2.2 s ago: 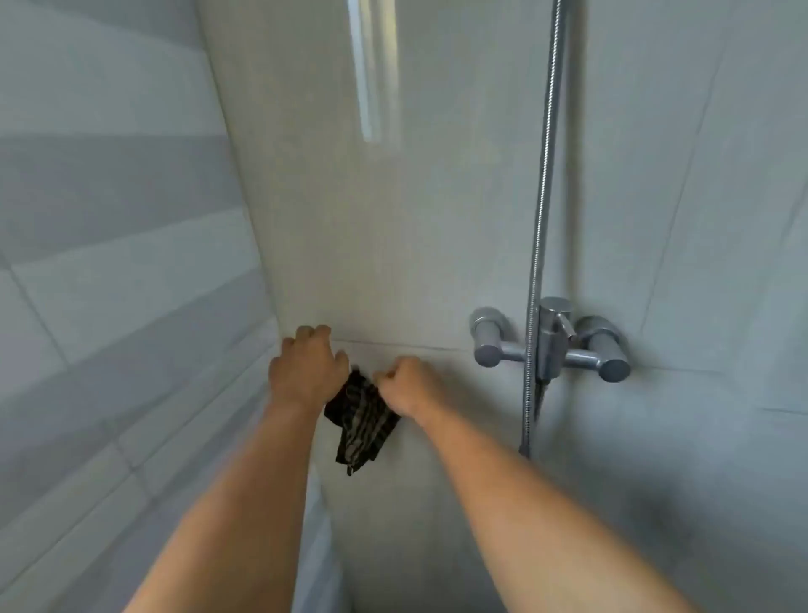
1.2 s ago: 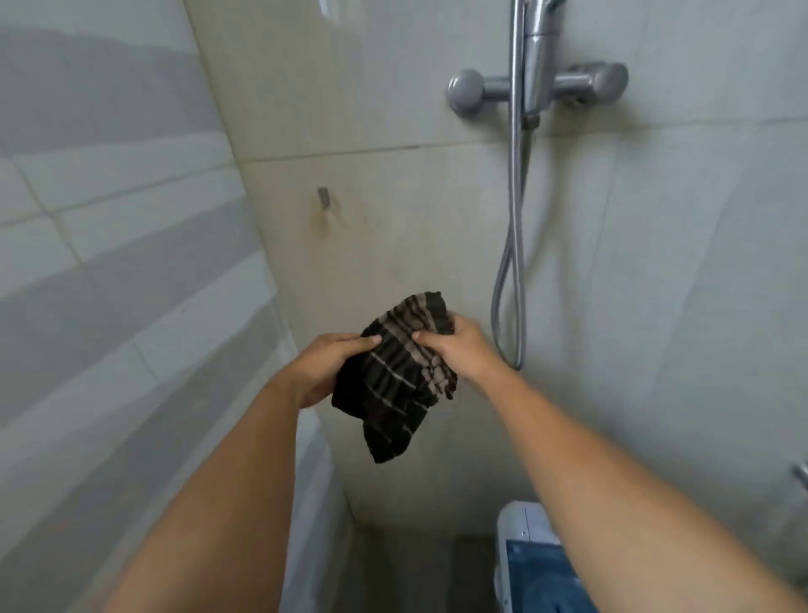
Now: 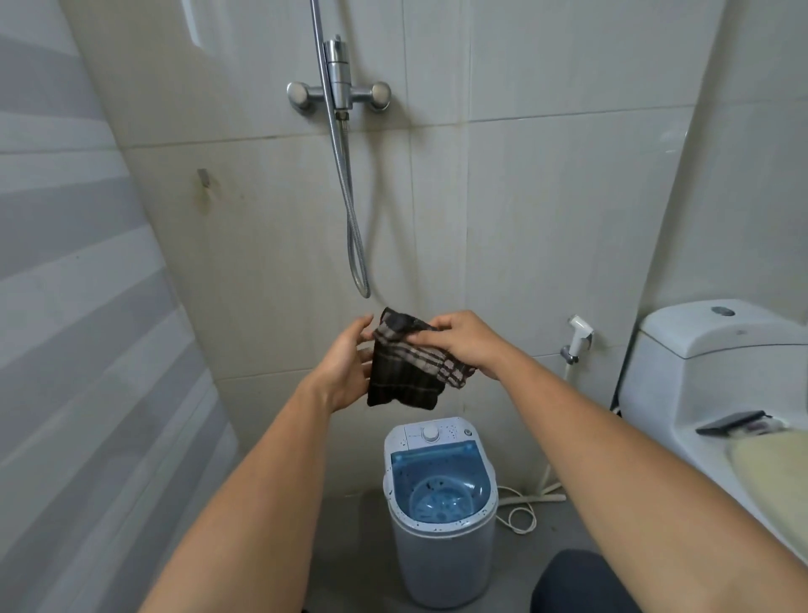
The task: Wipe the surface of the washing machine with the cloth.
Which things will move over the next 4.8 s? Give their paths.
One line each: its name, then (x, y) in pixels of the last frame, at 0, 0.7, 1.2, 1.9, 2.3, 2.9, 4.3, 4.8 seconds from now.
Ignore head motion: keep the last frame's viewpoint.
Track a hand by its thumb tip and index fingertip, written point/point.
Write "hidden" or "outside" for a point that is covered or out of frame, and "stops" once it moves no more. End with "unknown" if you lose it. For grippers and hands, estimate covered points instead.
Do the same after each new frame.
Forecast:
dark plaid cloth: (412, 361) (436, 364) (429, 364) (466, 384) (457, 456) (410, 413) (406, 415) (403, 424)
left hand: (380, 319)/(392, 342) (421, 328)/(411, 321) (405, 318)/(414, 341) (460, 339)/(466, 358) (403, 408)/(401, 436) (373, 471)/(375, 476) (384, 485)/(386, 477) (384, 486)/(386, 475)
right hand: (408, 339)/(422, 345) (433, 343)/(418, 362) (438, 351)/(426, 372) (467, 385)/(454, 392) (460, 462)/(448, 458) (402, 416)/(407, 405) (420, 430)/(412, 419) (419, 440)/(410, 424)

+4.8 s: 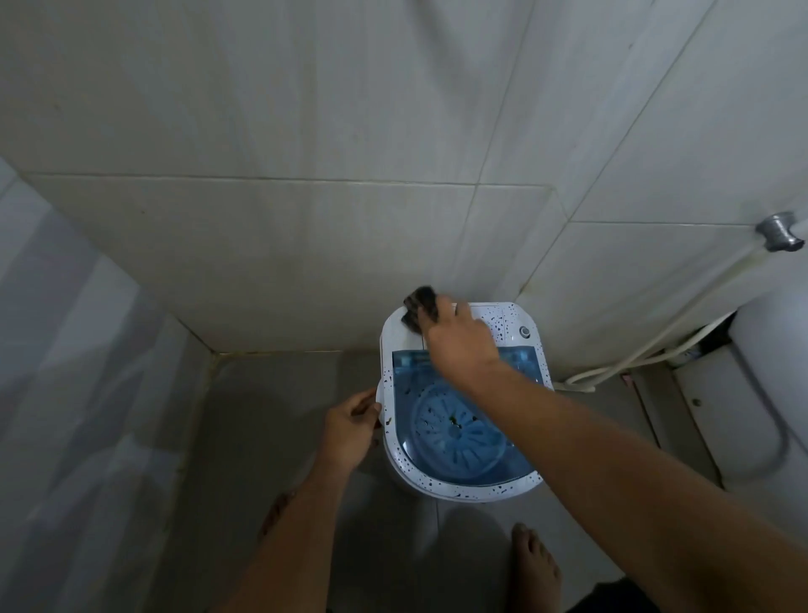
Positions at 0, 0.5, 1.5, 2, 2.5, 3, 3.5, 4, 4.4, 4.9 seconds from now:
dark plaid cloth: (420, 308) (409, 309) (426, 321) (412, 290) (397, 325) (400, 312) (363, 335) (413, 339) (442, 290) (494, 317)
right hand: (446, 341)/(432, 310) (444, 340)/(417, 307) (445, 365)/(431, 326) (427, 326)/(417, 289) (423, 365)/(408, 321) (424, 352)/(409, 308) (387, 353)/(377, 332) (442, 378)/(423, 336) (465, 302)/(460, 287) (525, 351)/(502, 316)

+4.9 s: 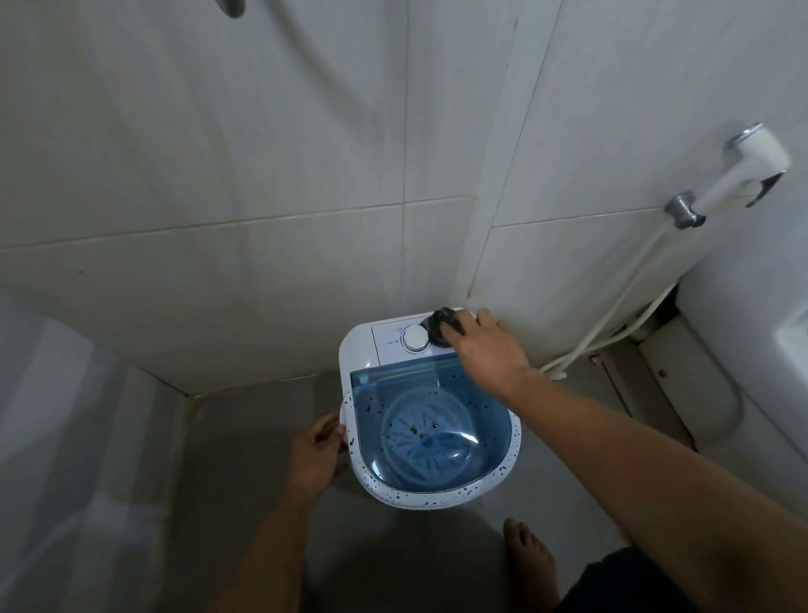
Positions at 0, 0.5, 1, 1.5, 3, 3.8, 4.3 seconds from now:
dark plaid cloth: (442, 325) (443, 335) (459, 324) (472, 313) (473, 316) (496, 350) (497, 374)
left hand: (342, 428)/(346, 414) (342, 429)/(345, 414) (342, 429)/(345, 413) (342, 428)/(346, 413) (343, 426)/(350, 431) (332, 427)/(340, 433) (335, 430)/(340, 433)
right hand: (475, 353)/(450, 323) (469, 368)/(447, 334) (480, 352)/(465, 325) (487, 342)/(478, 317) (479, 314)/(470, 295) (502, 356)/(490, 336) (513, 393)/(505, 369)

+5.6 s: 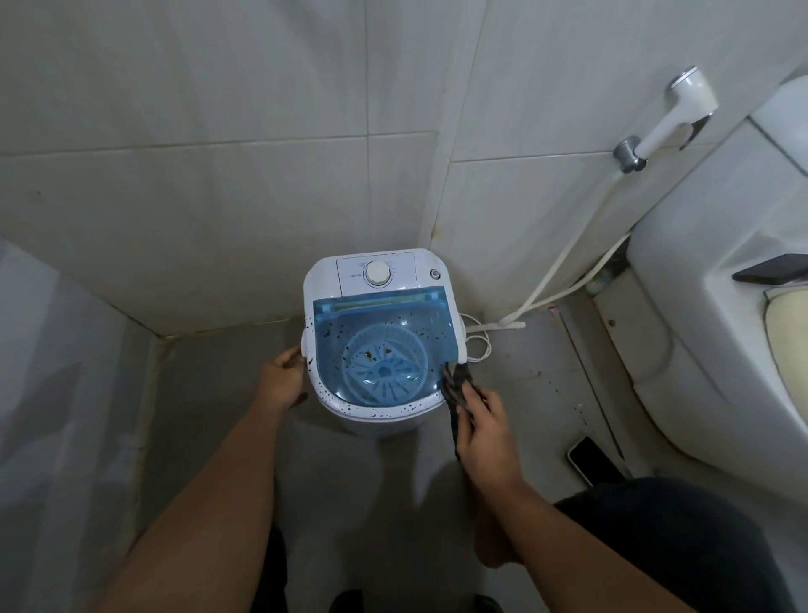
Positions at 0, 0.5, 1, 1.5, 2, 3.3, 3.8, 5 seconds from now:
dark plaid cloth: (454, 389) (451, 290) (462, 338) (377, 409) (413, 407) (298, 264) (292, 272) (292, 323)
left hand: (302, 356)/(303, 347) (304, 354)/(301, 344) (303, 356)/(305, 342) (306, 360)/(305, 350) (306, 361)/(305, 353) (245, 327)/(309, 356) (231, 338)/(292, 366) (301, 355)/(308, 355)
right hand: (461, 413)/(461, 384) (457, 293)/(452, 276) (458, 358)/(465, 336) (383, 446)/(371, 411) (434, 438)/(413, 407) (319, 273)/(303, 253) (312, 277)/(293, 259) (315, 329)/(298, 312)

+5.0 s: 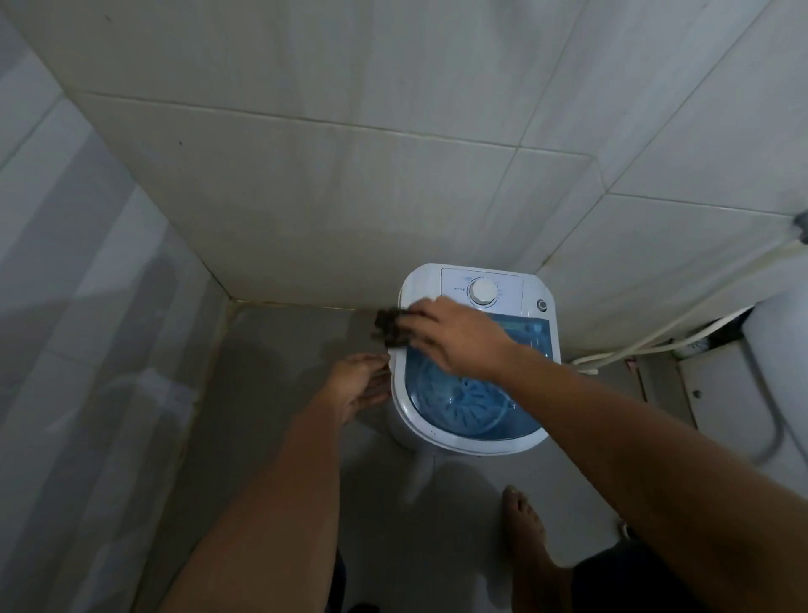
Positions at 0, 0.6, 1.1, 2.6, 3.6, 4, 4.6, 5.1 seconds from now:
dark plaid cloth: (393, 327) (403, 438) (430, 368) (437, 351) (562, 400) (417, 425) (437, 422) (415, 471)
right hand: (416, 340)/(401, 317) (436, 446)/(406, 431) (455, 377)/(434, 353) (449, 378)/(442, 350) (550, 425)/(561, 401) (426, 469)/(416, 429) (449, 461)/(439, 423) (450, 478)/(412, 471)

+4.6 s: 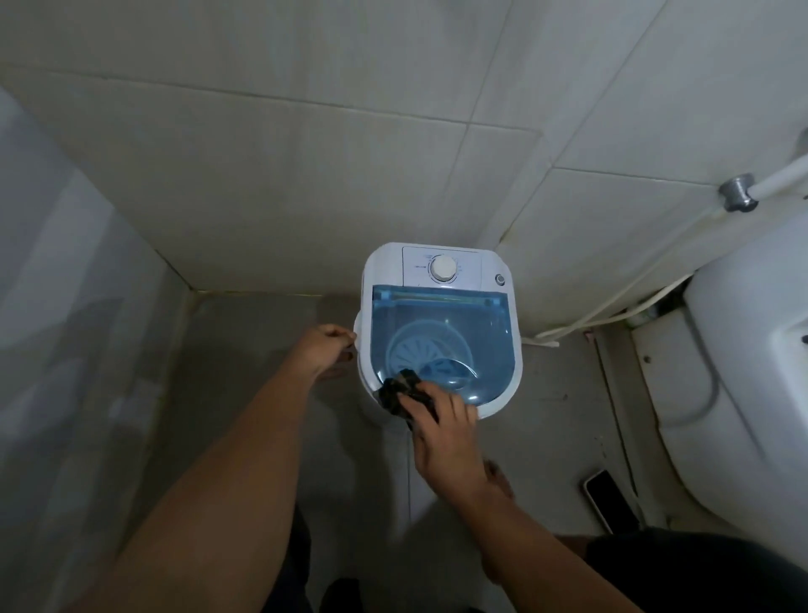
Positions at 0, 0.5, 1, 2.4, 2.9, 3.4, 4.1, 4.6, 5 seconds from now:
dark plaid cloth: (403, 394) (384, 443) (359, 333) (385, 317) (427, 308) (418, 240) (413, 247) (403, 235) (391, 241)
left hand: (354, 335)/(356, 338) (355, 335)/(355, 339) (327, 293)/(356, 338) (327, 304)/(364, 343) (362, 329)/(358, 341) (362, 329)/(357, 339) (362, 330)/(357, 342) (359, 334)/(358, 340) (352, 338)/(357, 339)
right hand: (416, 431)/(405, 395) (417, 447)/(380, 443) (390, 353)/(359, 333) (393, 335)/(387, 313) (429, 329)/(429, 307) (433, 257)/(434, 235) (428, 268)/(424, 241) (419, 261)/(410, 231) (411, 265)/(399, 238)

